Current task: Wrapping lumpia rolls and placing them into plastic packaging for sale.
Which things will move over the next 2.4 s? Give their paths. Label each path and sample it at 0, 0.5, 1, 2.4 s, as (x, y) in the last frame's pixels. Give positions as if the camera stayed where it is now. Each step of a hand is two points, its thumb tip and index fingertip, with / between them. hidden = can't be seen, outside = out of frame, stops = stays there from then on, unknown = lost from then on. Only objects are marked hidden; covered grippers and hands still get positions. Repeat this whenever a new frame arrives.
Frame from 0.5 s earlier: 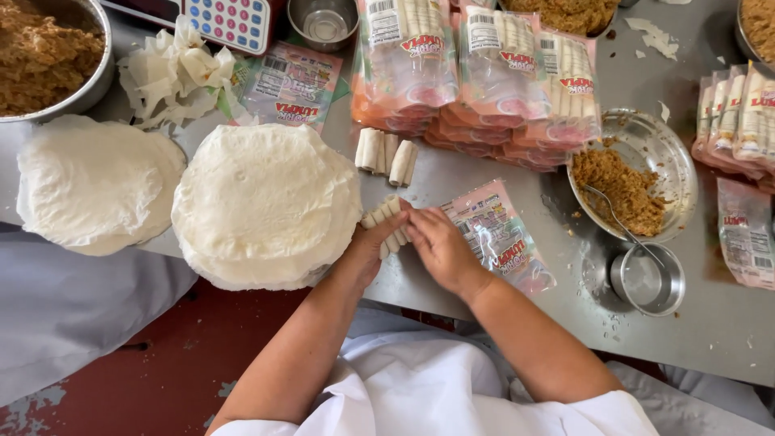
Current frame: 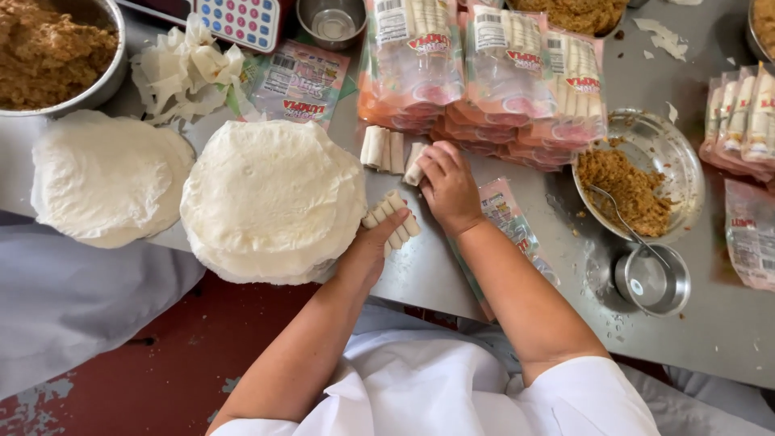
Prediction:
bunch of white lumpia rolls: (391, 222) (419, 226) (434, 233) (544, 300)
single white lumpia roll: (415, 165) (445, 207) hidden hidden
empty printed plastic lumpia bag: (506, 237) (506, 237) (506, 237) (485, 235)
left hand: (404, 209)/(403, 207) (439, 213)/(434, 212) (428, 201)/(443, 211) (508, 280)/(506, 286)
right hand: (420, 176)/(415, 163) (441, 215)/(451, 190) (463, 240)/(464, 214) (530, 321)/(574, 296)

